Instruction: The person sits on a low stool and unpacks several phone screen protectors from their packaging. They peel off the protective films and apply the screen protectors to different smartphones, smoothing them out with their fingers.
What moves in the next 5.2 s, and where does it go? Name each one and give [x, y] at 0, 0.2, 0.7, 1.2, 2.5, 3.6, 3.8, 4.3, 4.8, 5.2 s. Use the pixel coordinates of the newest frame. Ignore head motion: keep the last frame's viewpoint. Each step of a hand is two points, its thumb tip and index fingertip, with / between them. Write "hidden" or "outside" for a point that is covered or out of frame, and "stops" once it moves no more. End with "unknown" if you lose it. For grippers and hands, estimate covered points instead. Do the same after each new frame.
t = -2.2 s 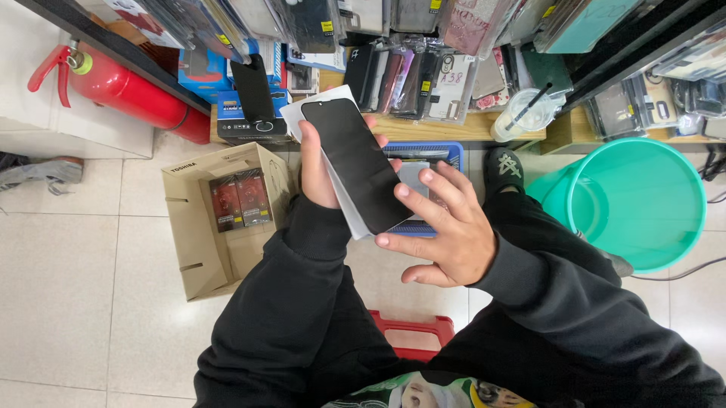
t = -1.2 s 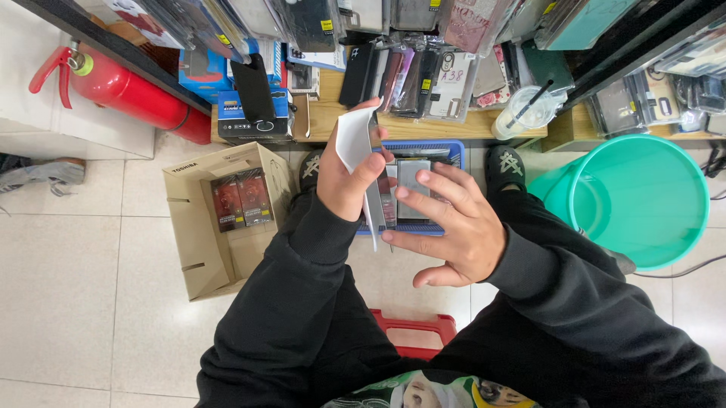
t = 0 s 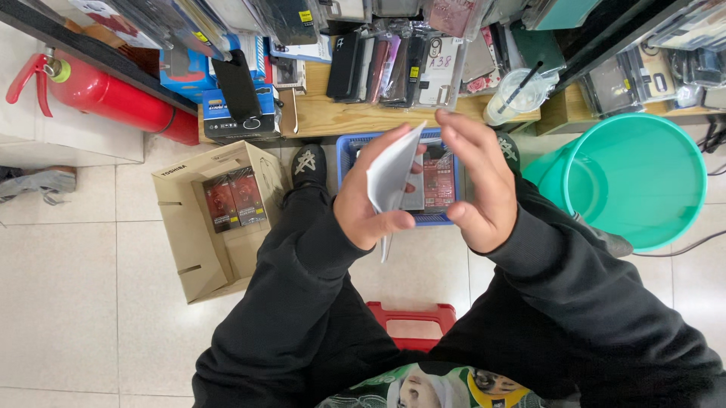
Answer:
plain dark glass screen protector: [399, 190] [386, 172] [387, 147] [426, 150] [499, 114] [446, 136] [413, 148] hidden hidden hidden
plain white paper sleeve: [389, 181] [347, 158] [371, 194] [369, 156] [391, 168] [412, 198] [401, 201] [408, 190] [385, 178] [396, 164]
left hand: [414, 225]/[401, 128] [379, 191]/[365, 101] [316, 152]/[339, 92] [326, 142]/[356, 105] [399, 155]/[401, 149] [415, 172]/[373, 189] [402, 157]/[388, 177] [412, 163]/[406, 160] [353, 126]/[361, 149] [364, 123]/[368, 149]
right hand: [454, 215]/[443, 128] [407, 211]/[430, 117] [398, 195]/[433, 115] [423, 166]/[470, 108] [489, 145]/[471, 90] [484, 125]/[494, 86] [418, 171]/[427, 130] [425, 170]/[423, 140] [381, 222]/[387, 238] [382, 211]/[384, 223]

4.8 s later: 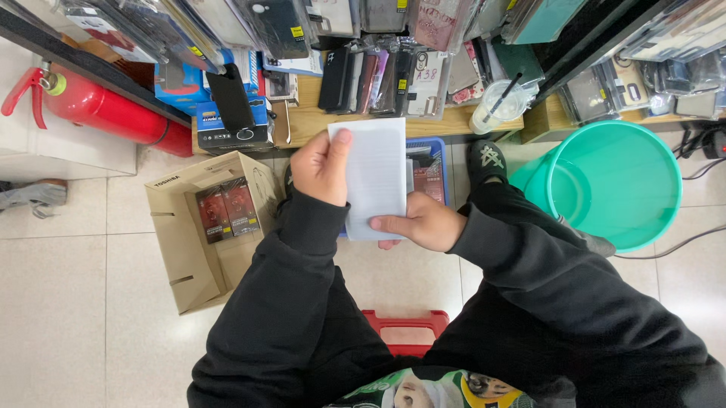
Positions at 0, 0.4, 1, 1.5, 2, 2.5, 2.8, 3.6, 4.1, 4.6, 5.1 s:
plain white paper sleeve: [372, 179] [382, 167] [413, 200] [389, 187] [334, 149] [360, 195] [368, 192] stops
white sleeve with blue handwriting: [399, 190] [399, 190] [399, 190] [399, 190] [399, 190] [399, 190] [399, 190] [399, 190] [378, 68] [369, 100] [374, 125]
left hand: [341, 132]/[349, 154] [351, 129]/[356, 154] [401, 154]/[375, 175] [381, 124]/[382, 151] [278, 92]/[302, 87] [322, 120]/[317, 106] [327, 120]/[323, 109] [353, 143]/[347, 129] [333, 101]/[316, 89] [331, 56]/[402, 50] [332, 82]/[409, 84]
right hand: [370, 224]/[376, 240] [371, 213]/[373, 225] [427, 137]/[420, 155] [420, 130]/[414, 149] [373, 180]/[377, 194] [374, 222]/[379, 232] [371, 218]/[387, 228] [391, 206]/[417, 199] [394, 89]/[392, 108] [383, 149]/[383, 172] [382, 167]/[396, 188]

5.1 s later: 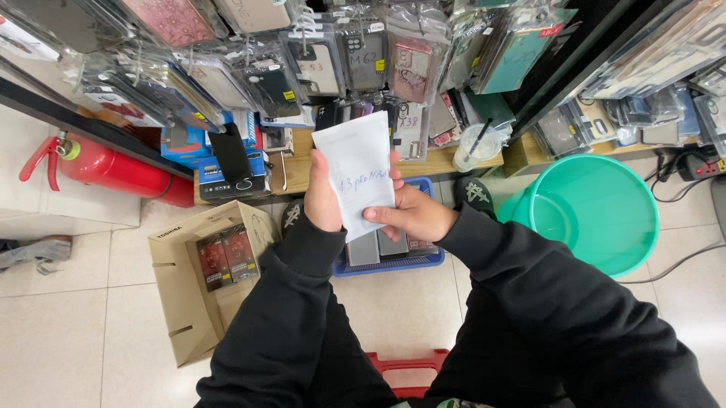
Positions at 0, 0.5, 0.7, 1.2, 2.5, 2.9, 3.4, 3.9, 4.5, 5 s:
white sleeve with blue handwriting: [358, 176] [366, 198] [368, 193] [351, 202] [414, 271] [420, 282] [427, 285] [417, 287] [402, 320] [393, 303]
black screen protector with eagle print: hidden hidden [360, 127] [323, 128] [428, 195] [449, 194] [482, 168] [441, 208] [409, 250] [387, 235]
left hand: [316, 145]/[384, 142] [326, 171]/[380, 165] [329, 177]/[385, 171] [339, 183]/[361, 155] [409, 249]/[460, 246] [419, 263]/[466, 269] [428, 272]/[472, 260] [402, 209]/[462, 224] [380, 204]/[437, 215] [364, 200]/[369, 183]
right hand: [367, 213]/[383, 230] [363, 245]/[368, 249] [368, 232]/[369, 235] [398, 187]/[391, 193] [465, 202]/[404, 170] [501, 161]/[438, 149] [554, 105]/[497, 100] [494, 128]/[437, 135] [443, 172]/[395, 184] [432, 196]/[394, 162]

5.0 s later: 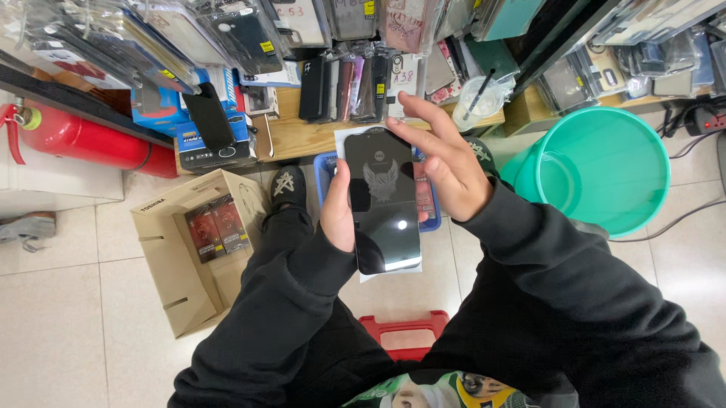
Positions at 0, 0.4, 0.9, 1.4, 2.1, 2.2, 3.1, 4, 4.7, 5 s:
white sleeve with blue handwriting: [389, 272] [376, 270] [283, 135] [290, 136] [365, 275] [374, 281] [351, 275] [360, 274] [374, 283] [369, 289]
black screen protector with eagle print: [382, 202] [368, 196] [336, 183] [343, 185] [360, 200] [371, 206] [348, 197] [356, 197] [381, 211] [382, 219]
left hand: [356, 163]/[361, 145] [321, 157]/[380, 142] [286, 146]/[367, 144] [295, 149]/[376, 151] [313, 159]/[378, 147] [327, 167]/[380, 150] [301, 163]/[370, 162] [310, 161]/[365, 149] [367, 185]/[380, 163] [365, 178]/[413, 200]
right hand: [431, 156]/[388, 118] [399, 235]/[355, 192] [383, 314]/[332, 270] [393, 298]/[340, 266] [395, 268]/[343, 228] [402, 246]/[352, 202] [375, 297]/[326, 251] [389, 275]/[341, 212] [382, 255]/[340, 201] [393, 227]/[358, 166]

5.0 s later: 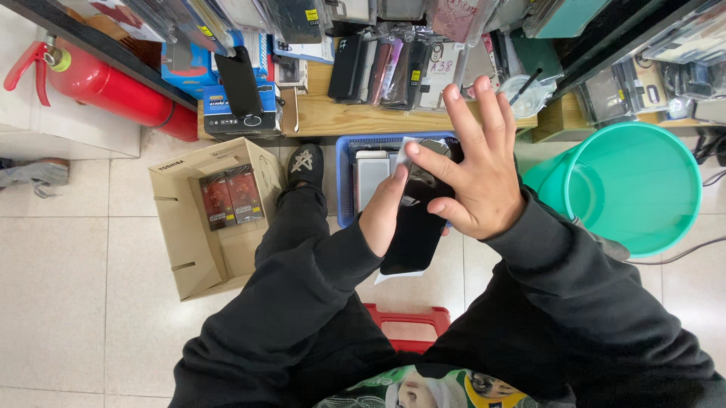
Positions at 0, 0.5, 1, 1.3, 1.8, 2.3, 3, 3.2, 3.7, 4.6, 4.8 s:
white sleeve with blue handwriting: [397, 277] [401, 276] [400, 269] [404, 268] [394, 255] [369, 235] [362, 226] [361, 226] [363, 229] [355, 220] [360, 218]
black screen protector with eagle print: [419, 207] [422, 205] [407, 193] [411, 189] [396, 178] [356, 153] [355, 151] [354, 150] [346, 156] [332, 154] [342, 153]
left hand: [410, 162]/[452, 192] [402, 162]/[451, 181] [371, 153]/[436, 178] [379, 148]/[431, 141] [363, 140]/[384, 122] [312, 118]/[386, 118] [305, 121]/[371, 106] [301, 120]/[373, 113] [287, 128]/[350, 98] [267, 129]/[339, 105] [282, 129]/[345, 111]
right hand: [436, 216]/[408, 148] [434, 195]/[417, 125] [447, 173]/[436, 104] [454, 165]/[447, 100] [452, 196]/[432, 124] [434, 246]/[391, 187] [411, 283]/[371, 226] [413, 274]/[378, 216] [413, 269]/[383, 216] [426, 253]/[397, 195] [424, 258]/[393, 201]

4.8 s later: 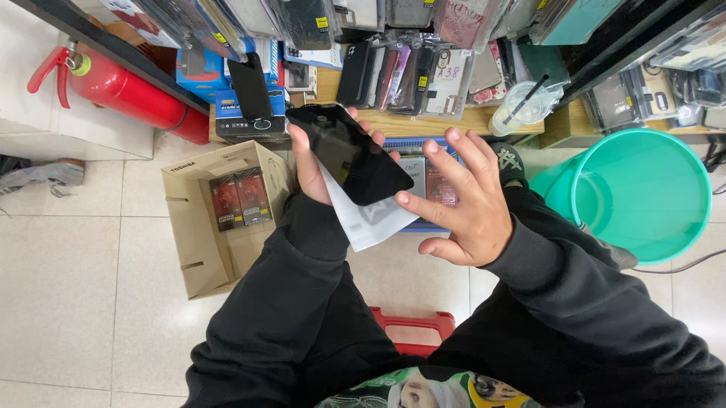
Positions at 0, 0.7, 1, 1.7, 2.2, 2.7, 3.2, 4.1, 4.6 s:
white sleeve with blue handwriting: [366, 218] [374, 200] [391, 198] [407, 187] [414, 185] [375, 157] [375, 156] [381, 163] [383, 163]
black screen protector with eagle print: [349, 154] [383, 169] [415, 187] [428, 188] [437, 184] [471, 178] [465, 188] [473, 171] [475, 170]
left hand: [292, 130]/[353, 113] [368, 144]/[377, 120] [395, 171]/[411, 137] [443, 237]/[438, 151] [450, 229]/[422, 128] [401, 166]/[380, 125] [399, 160]/[381, 125] [406, 164]/[383, 120] [405, 158]/[381, 115]
right hand: [428, 257]/[398, 200] [429, 268]/[389, 220] [448, 245]/[409, 198] [465, 211]/[440, 154] [453, 171]/[453, 113] [528, 128]/[448, 112] [522, 149]/[448, 115] [525, 127]/[466, 97] [527, 122]/[470, 95]

